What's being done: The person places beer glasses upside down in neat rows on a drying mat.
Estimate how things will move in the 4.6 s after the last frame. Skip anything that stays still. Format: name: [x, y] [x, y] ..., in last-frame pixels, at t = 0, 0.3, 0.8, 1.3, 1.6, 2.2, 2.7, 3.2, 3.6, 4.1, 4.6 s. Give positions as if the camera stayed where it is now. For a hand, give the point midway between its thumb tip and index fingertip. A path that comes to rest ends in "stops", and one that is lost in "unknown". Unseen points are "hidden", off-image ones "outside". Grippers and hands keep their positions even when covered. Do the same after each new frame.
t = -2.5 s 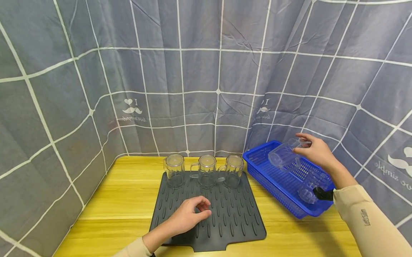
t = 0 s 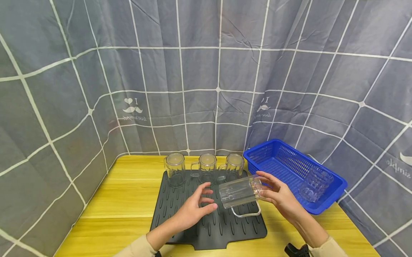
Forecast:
clear glass beer mug: [239, 192] [234, 194] [228, 194] [224, 195] [221, 195] [212, 193] [196, 194] [185, 198] [179, 197] [172, 195] [172, 195]
left hand: [212, 192] [213, 192] [212, 193] [208, 190] [205, 187] [201, 181] [193, 184] [185, 187] [179, 186] [173, 185] [173, 185]
right hand: [257, 182] [250, 185] [244, 187] [241, 189] [238, 192] [237, 196] [240, 196] stops

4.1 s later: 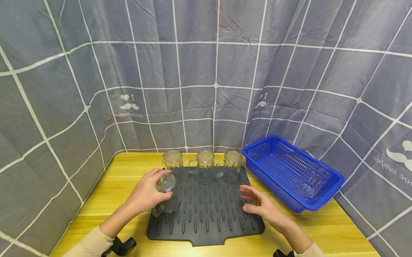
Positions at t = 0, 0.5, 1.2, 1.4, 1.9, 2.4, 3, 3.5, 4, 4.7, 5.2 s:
left hand: [170, 183] [170, 182] [170, 181] [172, 181] [176, 179] [188, 181] [200, 187] [206, 193] [208, 197] [208, 202] [209, 204]
right hand: [239, 196] [239, 196] [239, 197] [239, 197] [240, 195] [245, 193] [252, 187] [260, 180] [271, 167] [283, 161] [293, 158]

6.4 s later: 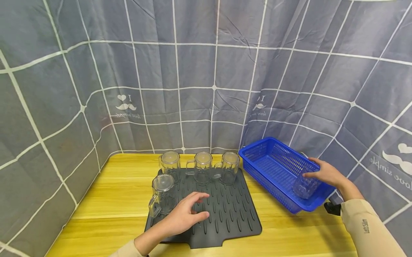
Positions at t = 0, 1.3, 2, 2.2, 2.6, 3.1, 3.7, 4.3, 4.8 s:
clear glass beer mug: [308, 182] [303, 180] [294, 167] [291, 164] [283, 163] [272, 168] [259, 177] [247, 187] [237, 194]
left hand: [208, 204] [208, 205] [208, 205] [209, 204] [210, 204] [211, 204] [210, 201] [211, 198] [213, 194]
right hand: [305, 167] [302, 169] [297, 156] [296, 154] [292, 154] [283, 158] [271, 167] [258, 179] [249, 186]

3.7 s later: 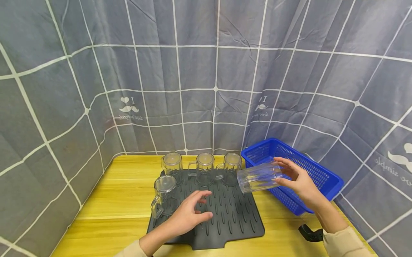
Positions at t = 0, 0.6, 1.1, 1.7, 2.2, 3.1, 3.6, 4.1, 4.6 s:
clear glass beer mug: [259, 177] [246, 187] [236, 194] [229, 198] [228, 198] [219, 198] [212, 196] [208, 198] [206, 198]
left hand: [212, 202] [212, 199] [214, 195] [213, 194] [212, 193] [210, 187] [209, 184] [211, 186] [211, 188]
right hand: [273, 168] [260, 180] [251, 187] [244, 192] [243, 195] [239, 199] [240, 202] [242, 204] [243, 205]

